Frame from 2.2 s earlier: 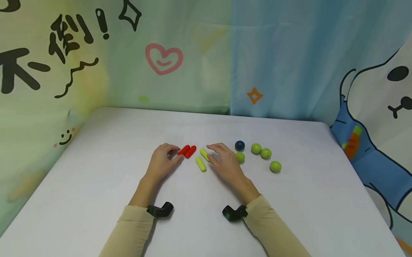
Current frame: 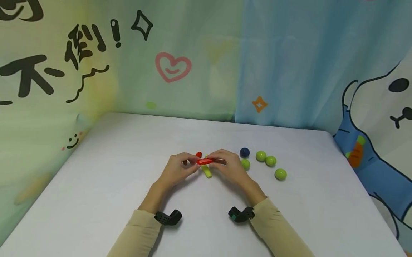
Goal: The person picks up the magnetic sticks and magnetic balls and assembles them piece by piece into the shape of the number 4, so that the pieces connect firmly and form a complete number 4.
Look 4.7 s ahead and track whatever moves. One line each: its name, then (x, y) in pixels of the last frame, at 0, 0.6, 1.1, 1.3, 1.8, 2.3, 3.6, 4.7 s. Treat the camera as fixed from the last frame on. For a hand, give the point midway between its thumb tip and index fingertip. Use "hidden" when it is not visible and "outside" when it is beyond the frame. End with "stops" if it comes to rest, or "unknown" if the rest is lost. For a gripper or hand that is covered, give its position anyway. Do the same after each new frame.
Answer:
red magnetic stick: (205, 161) (227, 182) (229, 184) stops
green magnetic ball: (245, 165) (245, 165) (245, 165) (245, 165) (245, 165) (244, 165) (243, 173) (242, 188)
left hand: (205, 163) (226, 183) (229, 183) stops
right hand: (214, 160) (235, 181) (235, 182) (236, 183) (246, 174) (251, 163) (245, 172) (245, 187)

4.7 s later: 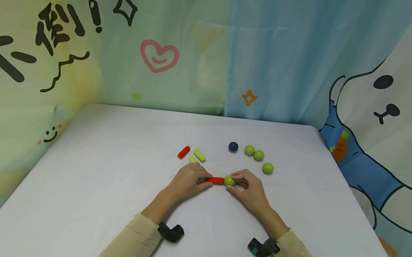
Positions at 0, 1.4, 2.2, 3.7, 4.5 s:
green magnetic ball: (230, 181) (217, 169) stops
green magnetic ball: (268, 168) (268, 168) (267, 168) (218, 199) (216, 195)
right hand: (233, 181) (223, 166) (270, 164) (223, 200) (221, 195)

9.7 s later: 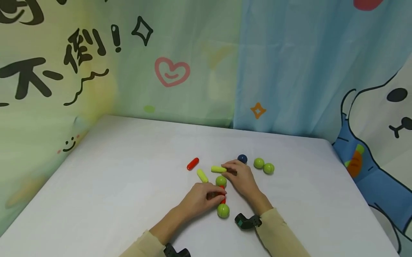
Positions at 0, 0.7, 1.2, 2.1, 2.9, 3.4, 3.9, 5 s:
red magnetic stick: (223, 196) (223, 196) (222, 195) (220, 189) (218, 186) stops
yellow-green magnetic stick: (219, 169) (225, 172) (237, 182) (237, 190) (236, 197) (235, 199) (233, 201) (231, 201)
left hand: (230, 195) (229, 194) (229, 195) (227, 188) (225, 186) stops
right hand: (227, 168) (233, 170) (245, 181) (244, 187) (244, 195) (242, 199) (241, 199) (239, 201)

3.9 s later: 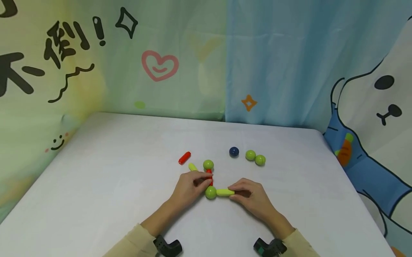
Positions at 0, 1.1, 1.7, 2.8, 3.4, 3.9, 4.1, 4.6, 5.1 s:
green magnetic ball: (260, 160) (260, 160) (260, 160) (260, 160) (260, 165) (260, 167) (259, 168) (258, 169) (247, 184)
right hand: (233, 191) (231, 193) (231, 192) (263, 159) (262, 163) (261, 164) (261, 165) (259, 167) (251, 182)

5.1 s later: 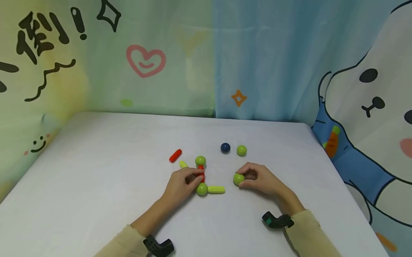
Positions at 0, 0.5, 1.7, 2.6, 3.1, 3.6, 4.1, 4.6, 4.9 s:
green magnetic ball: (239, 179) (232, 188) (231, 188) (231, 190) (232, 194) stops
yellow-green magnetic stick: (183, 165) (183, 165) (183, 165) (183, 165) (183, 165) (183, 165) (185, 167) (189, 161) (196, 154)
right hand: (243, 178) (237, 187) (234, 185) (233, 189) (234, 178) (209, 149) (188, 160) (192, 157) (197, 151)

